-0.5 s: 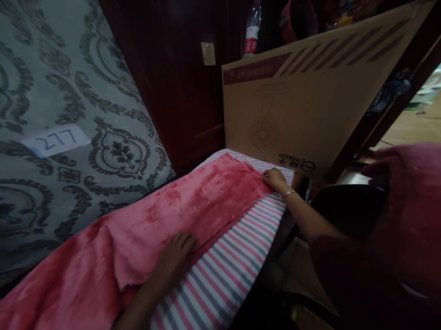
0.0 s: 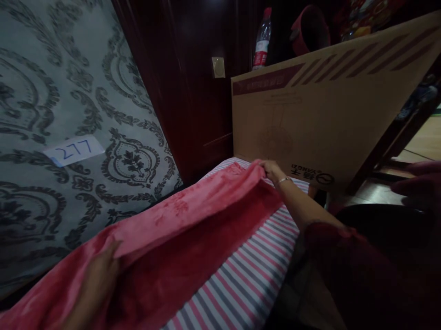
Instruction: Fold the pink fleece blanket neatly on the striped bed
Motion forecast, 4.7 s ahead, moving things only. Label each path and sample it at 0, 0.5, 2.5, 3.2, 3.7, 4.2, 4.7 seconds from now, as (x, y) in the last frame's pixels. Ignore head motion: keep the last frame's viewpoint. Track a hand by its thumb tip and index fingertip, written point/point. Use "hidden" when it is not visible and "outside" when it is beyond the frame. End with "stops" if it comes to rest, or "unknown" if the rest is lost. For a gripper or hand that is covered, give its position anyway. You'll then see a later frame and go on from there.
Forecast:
pink fleece blanket: (145, 249) (142, 249) (172, 223) (174, 224) (180, 229) (182, 231) (179, 238)
left hand: (113, 257)/(123, 247) (133, 290)/(151, 273) (207, 200)/(203, 192) (208, 202)/(203, 193) (175, 194)/(174, 199) (173, 196)/(171, 202) (175, 195)/(174, 194)

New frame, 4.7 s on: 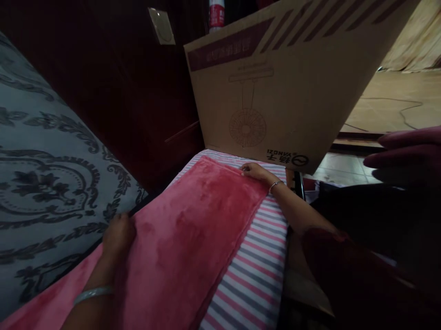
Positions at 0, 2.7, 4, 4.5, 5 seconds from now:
pink fleece blanket: (148, 280) (164, 271) outside outside outside
left hand: (135, 218)/(134, 215) (147, 236)/(141, 246) outside unknown
right hand: (242, 175)/(240, 173) (221, 160)/(223, 160) unknown

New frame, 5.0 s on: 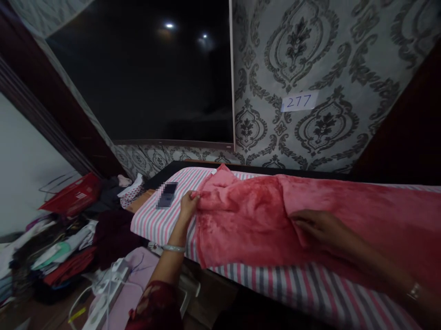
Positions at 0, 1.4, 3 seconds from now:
pink fleece blanket: (320, 204) (344, 233) (424, 233)
left hand: (203, 193)/(199, 193) (248, 244)/(251, 240) (241, 206)/(248, 206)
right hand: (295, 218)/(287, 219) (294, 166)/(288, 168) unknown

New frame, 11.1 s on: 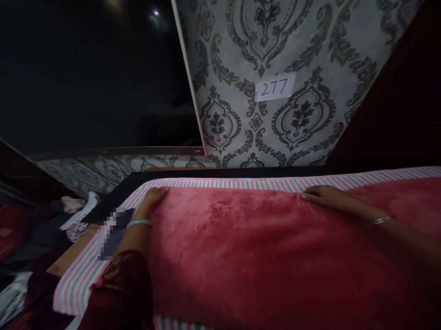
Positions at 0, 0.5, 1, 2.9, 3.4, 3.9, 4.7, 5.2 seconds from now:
pink fleece blanket: (310, 247) (300, 247) (285, 237) (264, 223) (287, 221) (302, 237) (295, 228) (295, 228)
right hand: (299, 196)/(304, 201) (290, 185)/(290, 186) (285, 189)/(294, 192) (266, 283)/(258, 279) (319, 286)/(299, 262) outside outside outside

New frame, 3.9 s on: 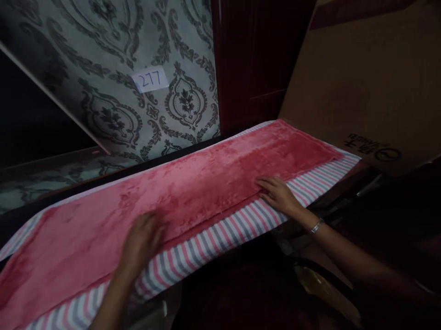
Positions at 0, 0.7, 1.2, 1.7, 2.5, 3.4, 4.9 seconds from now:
pink fleece blanket: (193, 191) (189, 187) (192, 188) (200, 174) (218, 172) (225, 167) (229, 169)
left hand: (177, 225)/(176, 216) (194, 224)/(200, 221) (196, 217)/(206, 215) (235, 186)/(241, 180) (225, 138)/(222, 143) (224, 141)/(220, 148) (234, 138)/(234, 141)
right hand: (260, 192)/(253, 183) (267, 185)/(259, 180) (290, 172)/(278, 167) (328, 152)/(330, 144) (326, 143)/(323, 145) (277, 121)/(276, 124) (315, 139)/(318, 143)

